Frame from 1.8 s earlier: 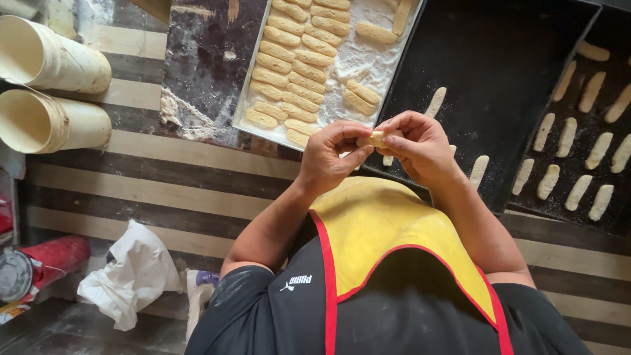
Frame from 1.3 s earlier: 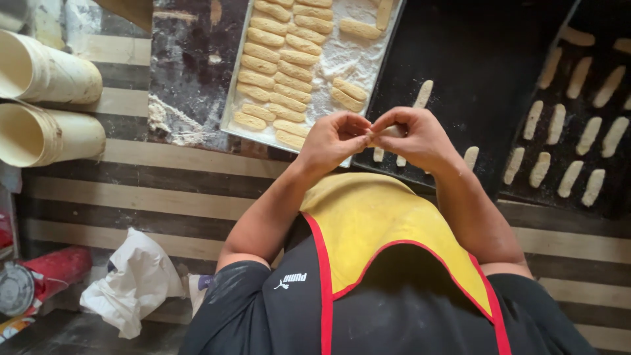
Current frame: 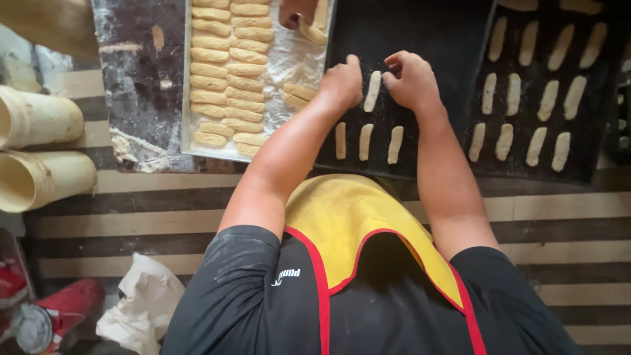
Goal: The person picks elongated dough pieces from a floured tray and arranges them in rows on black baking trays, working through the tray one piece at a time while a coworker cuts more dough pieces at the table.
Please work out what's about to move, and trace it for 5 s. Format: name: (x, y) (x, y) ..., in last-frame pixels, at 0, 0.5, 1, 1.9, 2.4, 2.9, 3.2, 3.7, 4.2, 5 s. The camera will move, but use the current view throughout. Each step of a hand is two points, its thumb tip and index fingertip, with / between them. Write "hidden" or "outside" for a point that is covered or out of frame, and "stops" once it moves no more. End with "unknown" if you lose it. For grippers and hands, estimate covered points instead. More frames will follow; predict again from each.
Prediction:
elongated dough piece: (348, 87) (344, 82) (339, 78) stops
elongated dough piece: (372, 91) (372, 91) (366, 89) (365, 77) stops
elongated dough piece: (296, 103) (296, 103) (299, 110) (266, 110) (383, 73) (389, 69) (398, 71) (398, 78) (399, 85) (399, 85)
elongated dough piece: (300, 92) (300, 92) (308, 95) (304, 99) (422, 72) (413, 86) (413, 86) (415, 86) (416, 78) (437, 94)
left hand: (352, 84)/(352, 69) (352, 98)/(352, 71) (303, 80)/(300, 69) (298, 114)/(292, 99) (393, 81)/(399, 70) (398, 85)/(391, 63) (396, 93)/(384, 69) (425, 82)/(410, 60) (420, 94)/(418, 61) (344, 132)/(344, 124)
right hand: (385, 75)/(388, 62) (388, 83)/(387, 70) (370, 90)/(380, 59) (307, 101)/(304, 91) (424, 85)/(425, 74) (450, 149)/(444, 139) (460, 197)/(448, 191) (437, 202)/(427, 203) (439, 200)/(435, 204) (433, 168)/(439, 179)

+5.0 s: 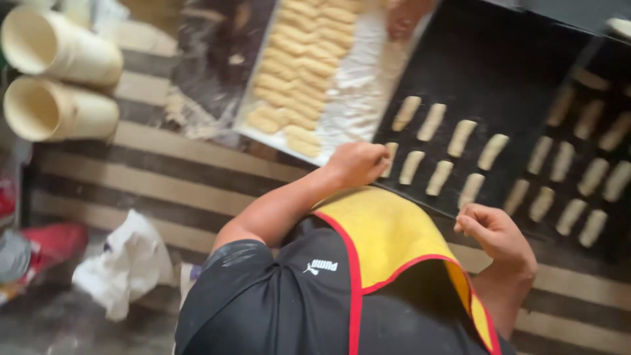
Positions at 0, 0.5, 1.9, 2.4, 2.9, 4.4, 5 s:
elongated dough piece: (460, 138) (460, 138) (460, 138) (460, 138) (460, 138) (460, 138) (444, 108)
elongated dough piece: (303, 147) (295, 151) (306, 154) (398, 76) hidden (404, 48) (404, 48)
elongated dough piece: (303, 136) (303, 136) hidden (411, 77) (449, 67) (436, 63) (429, 52)
left hand: (387, 162)/(387, 155) (293, 146)/(281, 141) (309, 162)/(315, 149) (394, 84)/(397, 76) (420, 74)/(428, 48) (256, 100)/(253, 92) (256, 99)/(255, 92)
right hand: (461, 218)/(464, 230) (312, 140)/(309, 132) (304, 152)/(298, 142) (408, 84)/(412, 74) (440, 81)/(465, 60) (427, 74)/(444, 47) (409, 109)/(418, 91)

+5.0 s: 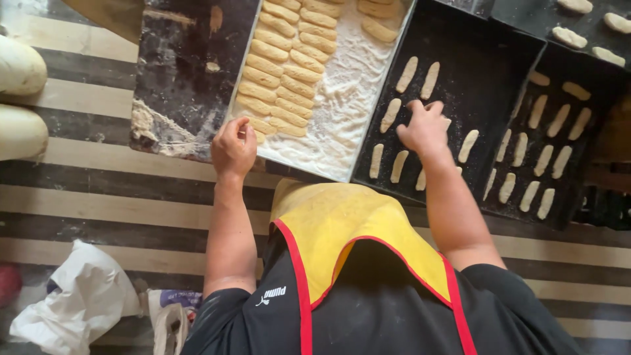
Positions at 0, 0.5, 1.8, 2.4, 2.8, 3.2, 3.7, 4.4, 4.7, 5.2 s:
elongated dough piece: (446, 125) (440, 120) (427, 121) stops
elongated dough piece: (286, 127) (286, 127) (296, 144) (327, 146) (455, 64) (439, 60) (448, 60) (445, 73) stops
elongated dough piece: (289, 117) (289, 117) (278, 122) (360, 143) (468, 81) (471, 70) (471, 70) (482, 65) (477, 82) (477, 82)
left hand: (250, 127)/(247, 119) (254, 120)/(252, 117) (289, 146)/(289, 135) (334, 155)/(341, 139) (451, 77)/(459, 64) (450, 69)/(445, 42) (454, 74)/(462, 43) (480, 86)/(490, 53) (492, 94)/(511, 69) (288, 88)/(280, 89)
right hand: (405, 123)/(413, 104) (406, 122)/(415, 100) (280, 133)/(271, 119) (371, 145)/(376, 130) (472, 104)/(480, 94) (476, 153)/(481, 147) (476, 155)/(483, 148) (478, 151)/(482, 143) (484, 146)/(487, 141) (393, 123)/(395, 119)

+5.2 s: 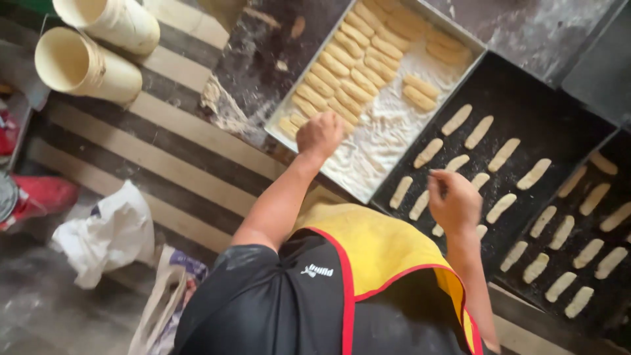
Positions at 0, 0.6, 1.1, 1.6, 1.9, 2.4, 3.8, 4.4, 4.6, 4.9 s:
black baking tray: (490, 158) (490, 158) (490, 158) (490, 158) (490, 158) (490, 158) (490, 158) (466, 167) (470, 173) (474, 185)
elongated dough piece: hidden (288, 124) (318, 121) (437, 93) (533, 76) (516, 85) (517, 61) outside stops
elongated dough piece: (418, 98) (393, 99) (382, 104) (409, 112) (500, 118) (526, 136) (507, 128) stops
left hand: (346, 123)/(339, 122) (328, 135)/(317, 126) (334, 128)/(332, 122) (378, 109)/(388, 103) (467, 96)/(484, 95) (457, 104)/(474, 90) (496, 117)/(509, 102) (392, 191)/(397, 155) (389, 188)/(395, 153) (388, 194)/(396, 162)
right hand: (431, 176)/(434, 173) (389, 117)/(396, 103) (383, 108)/(389, 106) (413, 119)/(412, 114) (503, 122)/(512, 119) (495, 122)/(507, 111) (544, 161)/(574, 146) (484, 246)/(489, 253) (479, 248)/(486, 249) (475, 263)/(482, 261)

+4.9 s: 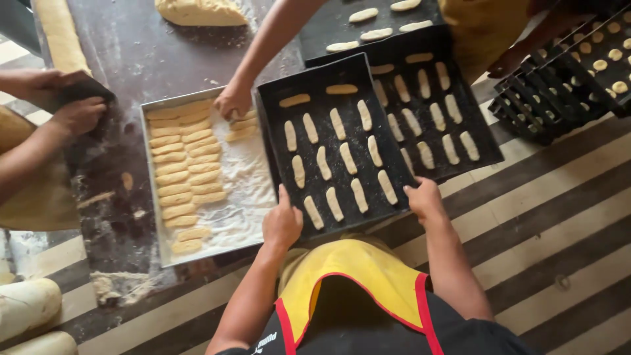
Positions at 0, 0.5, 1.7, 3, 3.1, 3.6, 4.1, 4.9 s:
black baking tray: (335, 148) (395, 128) (432, 159) stops
floured metal tray: (210, 175) (210, 175) (210, 175) (210, 175) (262, 177) (256, 173) (256, 176) (252, 162)
left hand: (295, 209)/(278, 185) (335, 183)/(323, 154) (314, 184)/(302, 176) (276, 263)/(272, 256) (273, 260)/(269, 258) (271, 253)/(266, 258) (266, 256)/(262, 257) (270, 246)/(264, 246)
right hand: (404, 187)/(409, 180) (449, 187)/(452, 185) (450, 165)/(462, 148) (340, 243)/(329, 222) (341, 245)/(334, 229) (336, 239)/(336, 235) (331, 237)/(331, 234) (329, 226)/(328, 220)

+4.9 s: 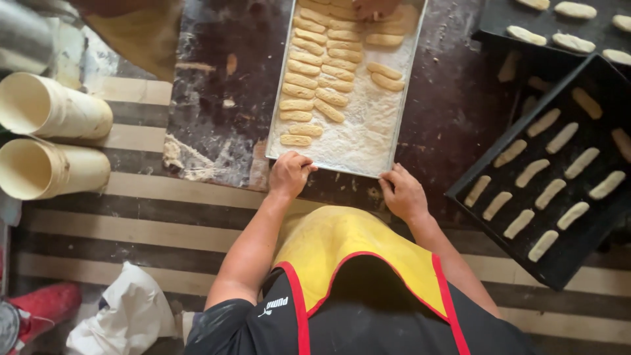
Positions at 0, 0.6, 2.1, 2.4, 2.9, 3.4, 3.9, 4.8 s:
left hand: (315, 167)/(310, 163) (325, 143)/(320, 141) (326, 135)/(324, 129) (328, 131)/(321, 131) (314, 124)/(314, 123) (337, 135)/(326, 138) (334, 137)/(336, 128) (370, 112)/(355, 101)
right hand: (381, 181)/(383, 176) (405, 200)/(415, 178) (393, 197)/(394, 180) (392, 196)/(393, 181) (395, 197)/(395, 181) (399, 198)/(400, 182) (398, 202)/(398, 185) (398, 189)/(401, 169)

